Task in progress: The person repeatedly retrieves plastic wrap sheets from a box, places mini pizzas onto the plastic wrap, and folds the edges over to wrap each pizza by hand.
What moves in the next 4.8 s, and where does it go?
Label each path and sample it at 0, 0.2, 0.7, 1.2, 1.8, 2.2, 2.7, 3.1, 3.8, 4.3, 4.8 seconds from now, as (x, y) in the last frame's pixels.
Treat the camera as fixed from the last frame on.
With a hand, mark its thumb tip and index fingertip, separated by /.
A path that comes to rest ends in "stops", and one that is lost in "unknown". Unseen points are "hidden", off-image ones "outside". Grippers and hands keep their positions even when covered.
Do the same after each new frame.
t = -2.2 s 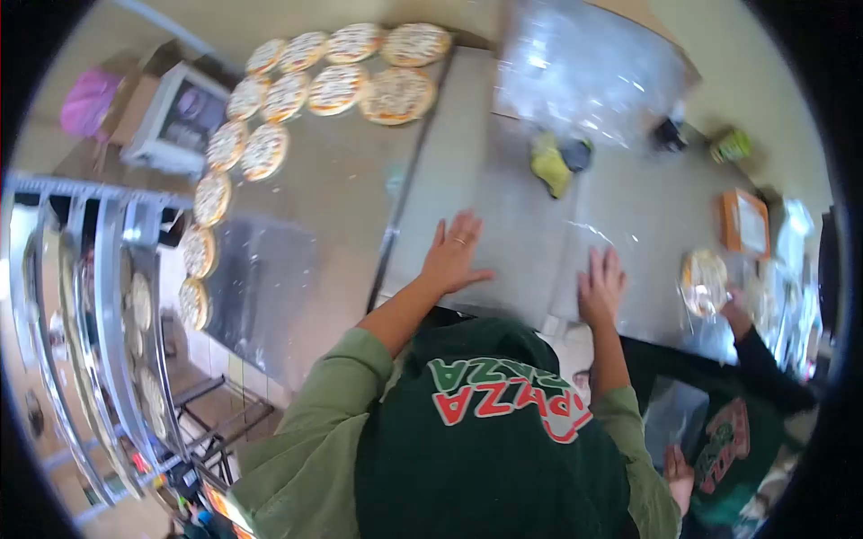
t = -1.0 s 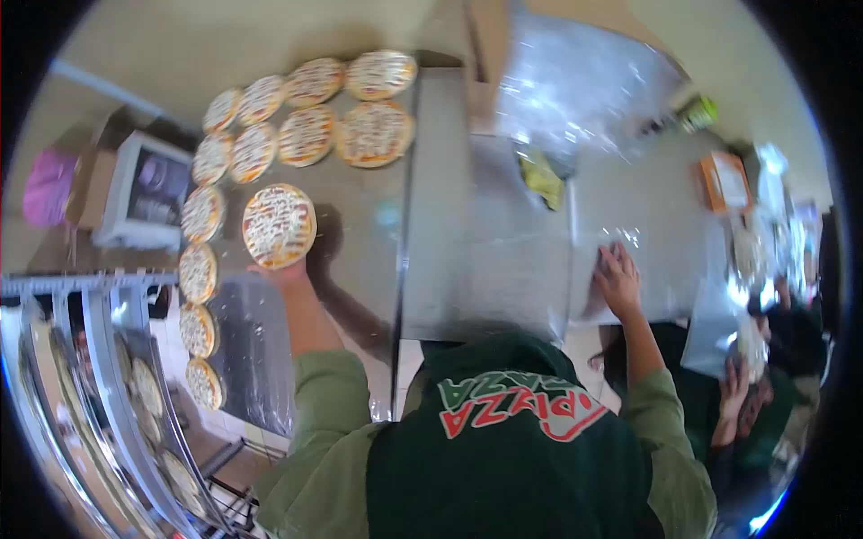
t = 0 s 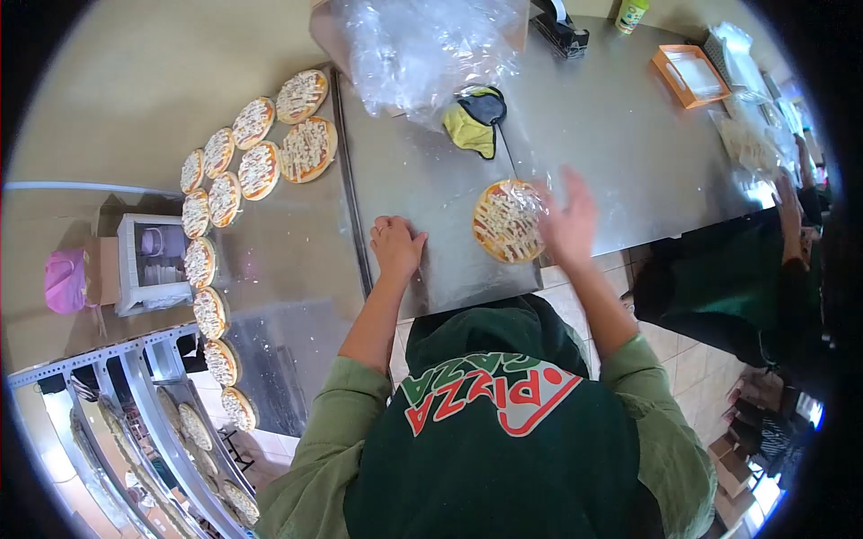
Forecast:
mini pizza: (511, 221) (511, 221) (517, 220) (526, 219) (527, 217) (519, 214) (514, 220) (600, 187) (646, 166) stops
clear plastic wrap sheet: (472, 236) (472, 237) (519, 227) (530, 218) (548, 214) (519, 222) (516, 226) (602, 190) (647, 171) stops
clear plastic wrap sheet: hidden hidden hidden hidden hidden hidden hidden hidden (332, 115) (360, 215) (452, 215)
left hand: (422, 225)/(401, 215) (413, 233)/(409, 231) (499, 229)/(479, 205) (497, 234)/(475, 206) (509, 234)/(504, 199) (481, 207)/(465, 175) (486, 225)/(461, 201) (488, 148)/(430, 128) (280, 155)/(304, 145) (306, 228)/(326, 206) (415, 217)/(424, 219)
right hand: (546, 209)/(544, 179) (578, 195)/(591, 166) (550, 211)/(554, 184) (500, 160)/(507, 166) (597, 200)/(596, 181) (502, 255)/(501, 223) (541, 203)/(546, 197) (615, 173)/(620, 172) (408, 50)/(404, 14) (413, 162)/(392, 166) (483, 216)/(468, 204)

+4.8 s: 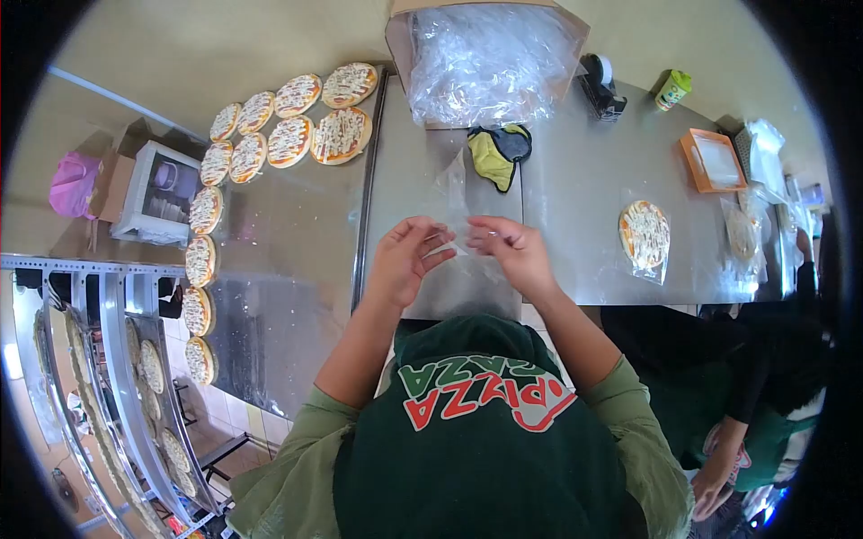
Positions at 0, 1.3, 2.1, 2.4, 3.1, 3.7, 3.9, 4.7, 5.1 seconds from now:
mini pizza: (200, 361) (200, 361) (200, 361) (201, 360) (227, 345) (507, 264) (512, 261) (507, 260) (518, 258)
clear plastic wrap sheet: (458, 229) (535, 252) (525, 277) (536, 263) (509, 270) (534, 253) (513, 256) (499, 264) (550, 257)
left hand: (425, 221)/(433, 226) (497, 290)/(496, 228) (195, 360)/(204, 366) (185, 391)/(204, 380) (218, 390)/(213, 356) (450, 222)/(512, 236) (459, 223)/(498, 232) (469, 249)/(459, 234) (512, 292)/(505, 233)
right hand: (485, 237)/(475, 224) (600, 235)/(602, 222) (552, 240)/(552, 220) (550, 236)/(552, 216) (557, 239)/(560, 217) (579, 252)/(581, 235) (542, 280)/(545, 262) (522, 293)/(520, 297) (590, 246)/(603, 237)

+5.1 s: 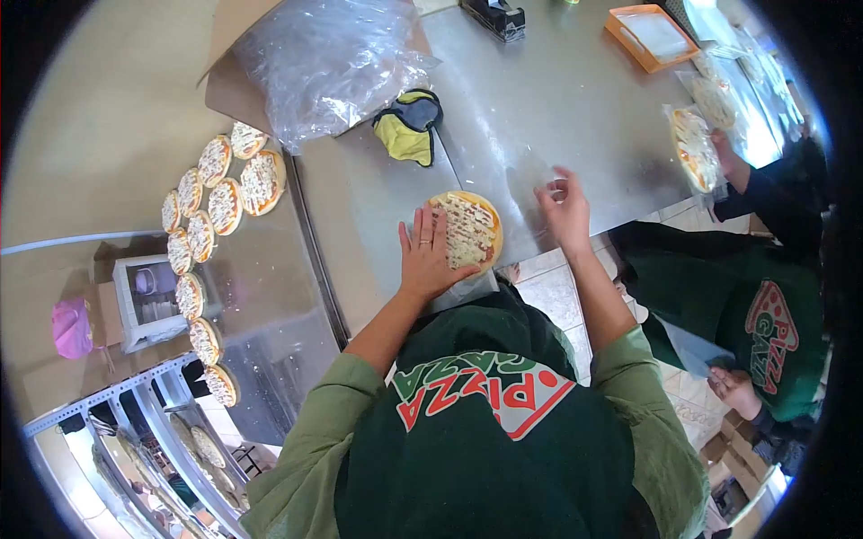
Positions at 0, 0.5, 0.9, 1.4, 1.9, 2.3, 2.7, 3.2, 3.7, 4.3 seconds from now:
mini pizza: (465, 233) (456, 238) (451, 241) (551, 175) (596, 151) stops
clear plastic wrap sheet: (496, 222) (455, 245) (450, 248) (552, 178) (596, 153) stops
clear plastic wrap sheet: hidden hidden hidden hidden hidden (205, 220) (278, 253) (339, 254) (344, 264) (435, 254)
left hand: (475, 269)/(442, 213) (410, 226)/(394, 194) (418, 252)/(396, 227) (400, 138)/(372, 94) (293, 82)/(310, 96) (156, 264)/(167, 232) (233, 283)/(244, 257) (312, 262)/(305, 256) (309, 266)/(328, 283) (352, 235)/(370, 260)
right hand: (539, 190)/(553, 173) (456, 280)/(445, 261) (485, 231)/(494, 217) (570, 157)/(577, 160) (362, 149)/(345, 119) (315, 94)/(305, 72) (339, 224)/(336, 221) (369, 240)/(372, 233) (375, 227)/(374, 231) (487, 188)/(486, 205)

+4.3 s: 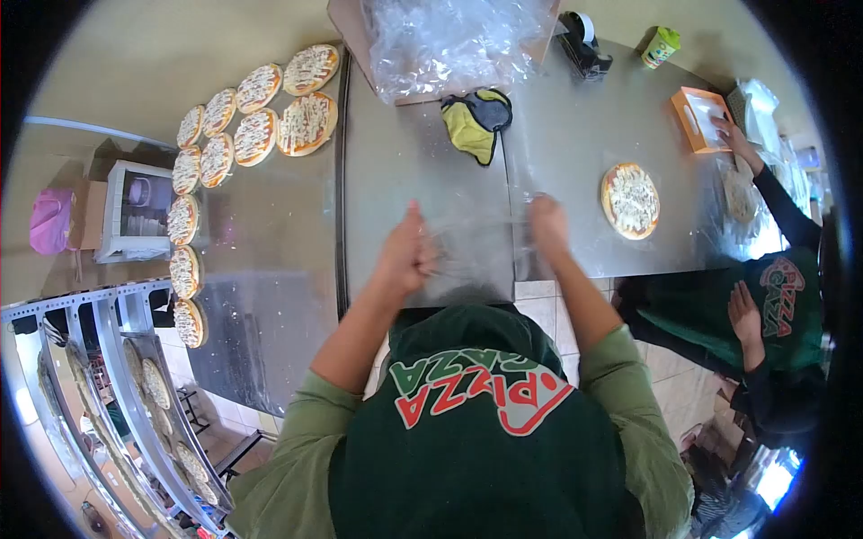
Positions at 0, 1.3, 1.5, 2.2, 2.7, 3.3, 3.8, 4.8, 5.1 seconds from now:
mini pizza: (190, 322) (190, 322) (190, 322) (190, 324) (309, 251) (500, 232) (496, 225) stops
clear plastic wrap sheet: (479, 245) (481, 246) (484, 252) (488, 241) (478, 248) (505, 229) (458, 241) (529, 228) (524, 230)
left hand: (408, 201)/(419, 231) (424, 285)/(424, 222) (209, 290)/(201, 293) (195, 369)/(184, 330) (254, 268)/(285, 233) (441, 193)/(465, 205) (406, 198)/(394, 197) (550, 243)/(577, 198) (563, 235)/(584, 184)
right hand: (538, 201)/(530, 216) (550, 259)/(530, 197) (541, 240)/(520, 204) (538, 217)/(533, 186) (547, 237)/(551, 212) (567, 247)/(568, 228) (400, 281)/(402, 270) (585, 246)/(597, 231) (580, 246)/(588, 241)

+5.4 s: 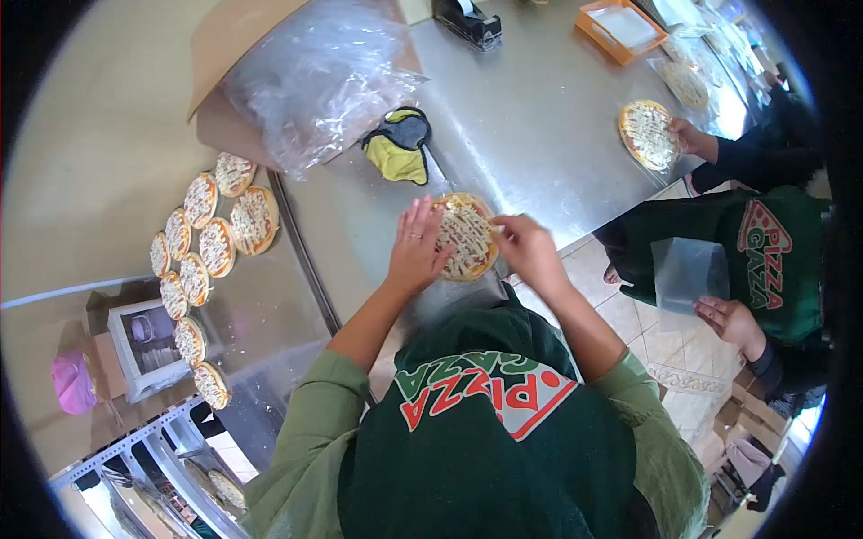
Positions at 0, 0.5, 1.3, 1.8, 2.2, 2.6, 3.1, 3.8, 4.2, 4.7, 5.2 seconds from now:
mini pizza: (461, 237) (462, 237) (579, 155) (588, 148) stops
clear plastic wrap sheet: (465, 243) (462, 242) (582, 153) (589, 147) stops
clear plastic wrap sheet: hidden hidden hidden (285, 154) (217, 294) (291, 284) (348, 265) (377, 286) (442, 267) (482, 241) (469, 242)
left hand: (451, 244)/(440, 207) (453, 245)/(451, 209) (365, 136)/(344, 109) (255, 148)/(271, 150) (169, 328)/(169, 294) (240, 324)/(247, 285) (368, 277)/(356, 269) (263, 298)/(291, 317) (348, 280)/(347, 283) (474, 285)/(445, 226) (455, 303)/(426, 238)
right hand: (500, 236)/(499, 223) (469, 287)/(459, 271) (598, 137)/(611, 128) (301, 139)/(291, 116) (290, 137)/(287, 108) (322, 259)/(317, 265) (351, 257)/(364, 262) (443, 195)/(436, 200) (509, 189)/(512, 186) (529, 181)/(520, 157) (521, 205)/(515, 175)

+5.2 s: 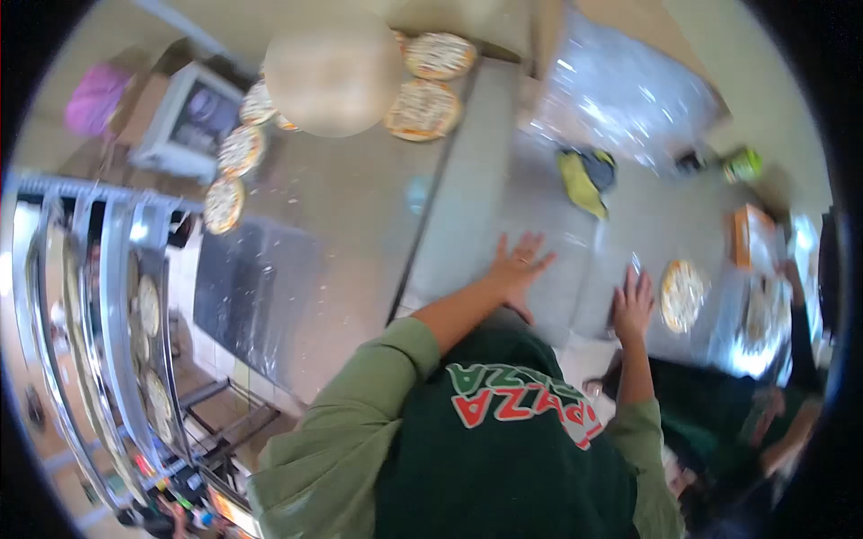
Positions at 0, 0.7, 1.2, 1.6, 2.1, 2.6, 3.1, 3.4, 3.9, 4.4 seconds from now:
mini pizza: (224, 203) (225, 202) (256, 209) (525, 258) (572, 280) stops
clear plastic wrap sheet: (573, 286) (560, 300) (561, 297) (581, 284) (565, 277) (560, 280) (603, 297) (607, 297) (608, 300) (583, 291)
left hand: (532, 320)/(554, 255) (189, 251)/(220, 231) (226, 254)/(237, 210) (473, 212)/(524, 230) (533, 240)/(521, 224) (540, 225)/(534, 226) (608, 314)/(620, 290) (610, 318)/(640, 284) (663, 246)/(674, 202) (578, 288)/(592, 255)
right hand: (621, 292)/(634, 269) (620, 292)/(625, 272) (621, 286)/(630, 279) (633, 297)/(639, 280) (535, 306)/(544, 293) (563, 313)/(560, 316) (638, 325)/(660, 324) (637, 328)/(649, 319) (631, 315)/(635, 314) (559, 328)/(563, 319)

